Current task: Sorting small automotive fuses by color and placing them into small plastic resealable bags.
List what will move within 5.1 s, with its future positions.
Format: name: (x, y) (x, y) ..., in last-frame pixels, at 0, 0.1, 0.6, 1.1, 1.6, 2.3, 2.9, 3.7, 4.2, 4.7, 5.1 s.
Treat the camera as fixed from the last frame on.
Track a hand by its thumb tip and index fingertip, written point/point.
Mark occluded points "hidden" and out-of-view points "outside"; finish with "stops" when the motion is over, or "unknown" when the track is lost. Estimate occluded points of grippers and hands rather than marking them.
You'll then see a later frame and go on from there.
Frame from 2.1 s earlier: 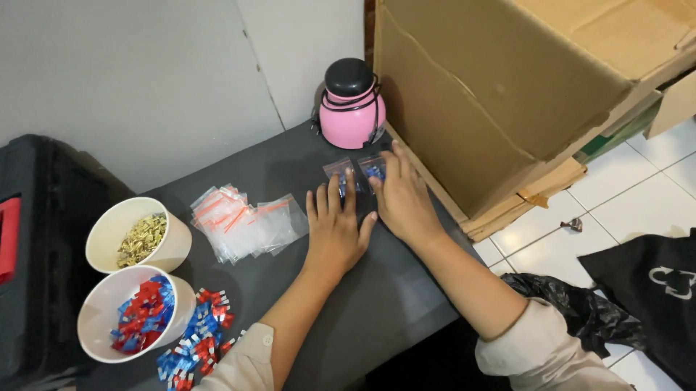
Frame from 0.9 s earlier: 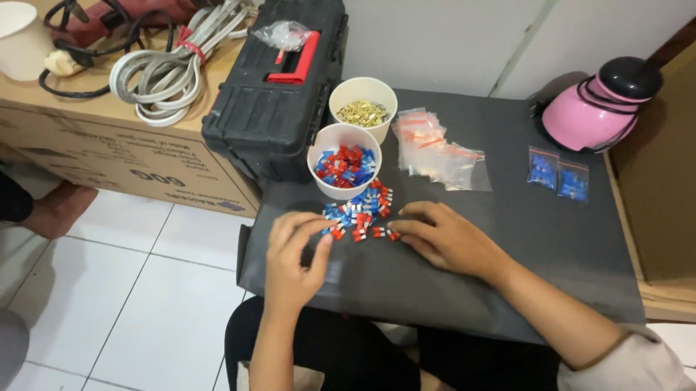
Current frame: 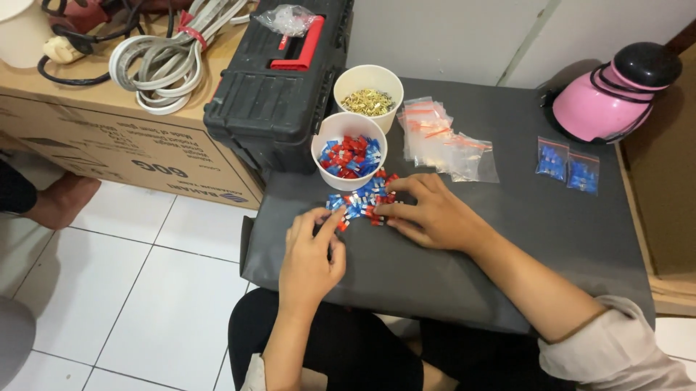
blue blade fuse: hidden hidden (339, 224) (341, 222) (356, 236) (415, 229) (406, 228) (505, 206) stops
blue blade fuse: hidden hidden hidden hidden hidden (406, 194) (418, 229) (525, 214) stops
left hand: (329, 236)/(344, 213) (331, 233)/(345, 210) (331, 238)/(344, 223) (341, 228)/(340, 221) (364, 253)/(361, 243) (438, 277)/(421, 230) (439, 273)/(415, 235) (522, 266)/(511, 212) (524, 266)/(509, 215) (486, 273)/(480, 229) (365, 244)/(342, 208)
right hand: (388, 223)/(378, 213) (384, 227)/(369, 215) (383, 234)/(361, 221) (384, 232)/(363, 217) (391, 220)/(372, 204) (421, 200)/(410, 197) (439, 248)/(424, 221) (535, 224)/(534, 215) (534, 223)/(532, 215) (504, 238)/(499, 218) (450, 250)/(429, 225)

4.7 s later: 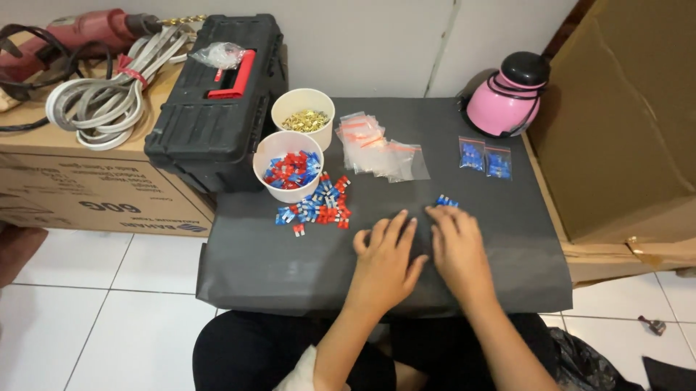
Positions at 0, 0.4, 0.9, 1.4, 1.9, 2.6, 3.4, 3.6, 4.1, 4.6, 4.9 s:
blue blade fuse: hidden (287, 214) (282, 224) (293, 228) (306, 252) (436, 213) (442, 203) stops
blue blade fuse: hidden hidden hidden hidden (322, 260) (445, 218) (452, 213) stops
blue blade fuse: hidden hidden hidden (281, 216) (281, 216) (281, 216) (281, 216) (281, 216) (283, 216) (274, 226) (290, 239)
blue blade fuse: hidden hidden hidden hidden hidden hidden hidden hidden (296, 209) (288, 225) (304, 240)
left hand: (423, 260)/(414, 222) (313, 249)/(288, 219) (317, 261)/(273, 228) (320, 262)/(291, 226) (362, 292)/(317, 253) (473, 270)/(447, 220) (464, 244)/(441, 203) (445, 253)/(424, 207) (332, 253)/(310, 219) (319, 260)/(288, 228) (330, 276)/(302, 243)
right hand: (436, 227)/(428, 210) (392, 245)/(370, 224) (393, 246)/(375, 226) (393, 246)/(377, 228) (391, 245)/(375, 225) (487, 210)/(481, 190) (460, 214)/(468, 196) (463, 212)/(471, 190) (435, 227)/(440, 199) (349, 270)/(331, 233) (328, 256)/(317, 217)

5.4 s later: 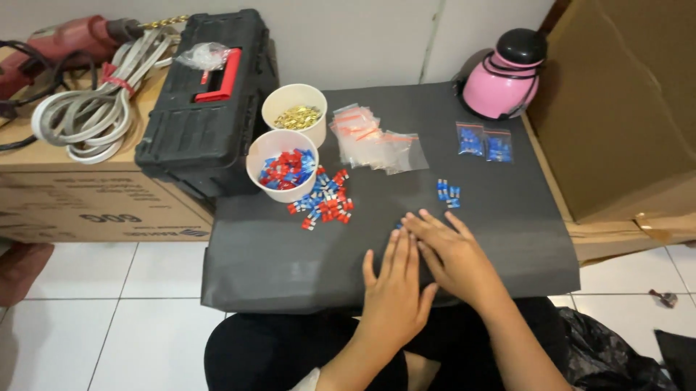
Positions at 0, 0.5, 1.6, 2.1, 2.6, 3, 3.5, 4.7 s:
blue blade fuse: (400, 226) (442, 199) hidden hidden hidden hidden hidden hidden
blue blade fuse: (410, 229) (449, 204) hidden hidden hidden hidden hidden hidden
blue blade fuse: hidden hidden (331, 182) (384, 204) (406, 224) (458, 221) hidden hidden
blue blade fuse: hidden hidden hidden (363, 220) (393, 223) (444, 217) hidden hidden
left hand: (436, 286)/(413, 238) (453, 257)/(445, 207) (307, 206)/(307, 203) (364, 226)/(365, 224) (404, 255)/(397, 228) (451, 257)/(444, 222) (397, 240)/(395, 210) (311, 225)/(314, 226)
right hand: (424, 244)/(404, 223) (453, 226)/(446, 212) (337, 189)/(331, 179) (393, 202)/(382, 196) (413, 243)/(402, 229) (468, 231)/(460, 224) (433, 211)/(426, 188) (336, 198)/(330, 194)

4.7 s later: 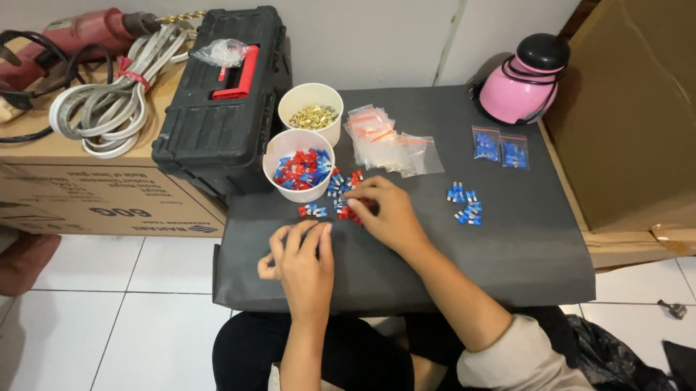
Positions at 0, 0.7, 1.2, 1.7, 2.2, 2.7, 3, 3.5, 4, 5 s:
clear resealable bag: (421, 155) (421, 155) (421, 155) (421, 155) (421, 155) (409, 155) (412, 149) (410, 145) (410, 146) (406, 141)
blue blade fuse: (324, 224) (396, 235) (443, 220) hidden hidden hidden hidden hidden hidden hidden
blue blade fuse: (341, 201) (411, 226) (483, 227) hidden hidden hidden hidden hidden hidden hidden
left hand: (326, 227)/(328, 229) (400, 252)/(394, 239) (462, 260)/(439, 223) (426, 234)/(416, 200) (419, 198)/(411, 166) (395, 131)/(406, 107) (419, 132)/(413, 113) (421, 135)/(419, 134) (425, 142)/(422, 132) (424, 145)/(405, 128)
right hand: (351, 200)/(344, 196) (416, 243)/(406, 234) (489, 245)/(481, 238) (456, 216)/(461, 172) (454, 177)/(448, 152) (430, 150)/(429, 141) (430, 149)/(431, 137) (424, 144)/(426, 134) (426, 134)/(429, 131) (426, 142)/(427, 141)

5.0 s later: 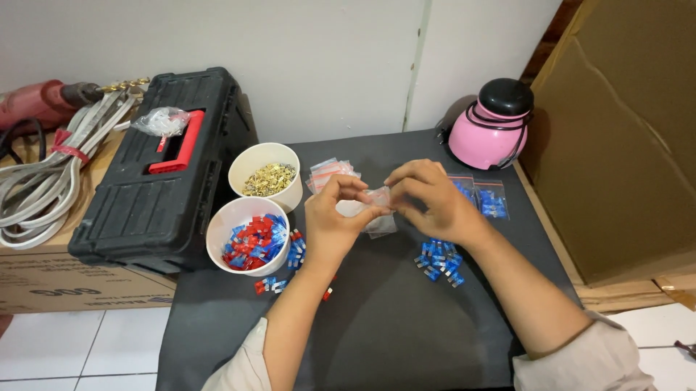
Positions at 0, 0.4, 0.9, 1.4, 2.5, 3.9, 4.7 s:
left hand: (388, 208)/(365, 191) (389, 216)/(379, 202) (386, 219)/(388, 188) (389, 216)/(387, 192) (397, 218)/(379, 189) (388, 211)/(385, 185) (392, 208)/(382, 181)
right hand: (392, 203)/(391, 203) (389, 195)/(380, 202) (387, 212)/(381, 196) (389, 202)/(391, 206) (383, 201)/(384, 204) (391, 205)/(382, 192) (422, 246)/(416, 238)

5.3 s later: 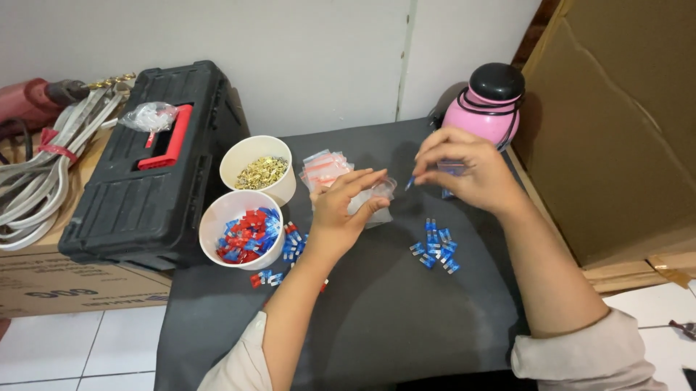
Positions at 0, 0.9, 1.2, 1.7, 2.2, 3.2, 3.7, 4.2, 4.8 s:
blue blade fuse: (431, 225) (431, 225) (429, 225) (406, 186) (387, 190) hidden hidden hidden hidden
blue blade fuse: (418, 249) (418, 249) (418, 249) (418, 249) (418, 249) (415, 246) (409, 242) (392, 187) (389, 213)
left hand: (387, 200)/(381, 171) (390, 203)/(385, 179) (393, 203)/(389, 178) (387, 199)/(380, 170) (390, 202)/(384, 177) (390, 197)/(384, 167) (381, 191)/(374, 166) (392, 202)/(387, 180) (393, 206)/(385, 185)
right hand: (416, 182)/(416, 172) (413, 195)/(408, 191) (432, 226)/(420, 222) (416, 186)/(410, 180) (396, 183)/(389, 182) (415, 250)/(419, 234) (410, 247)/(410, 237) (403, 181)/(393, 183) (388, 193)/(381, 185)

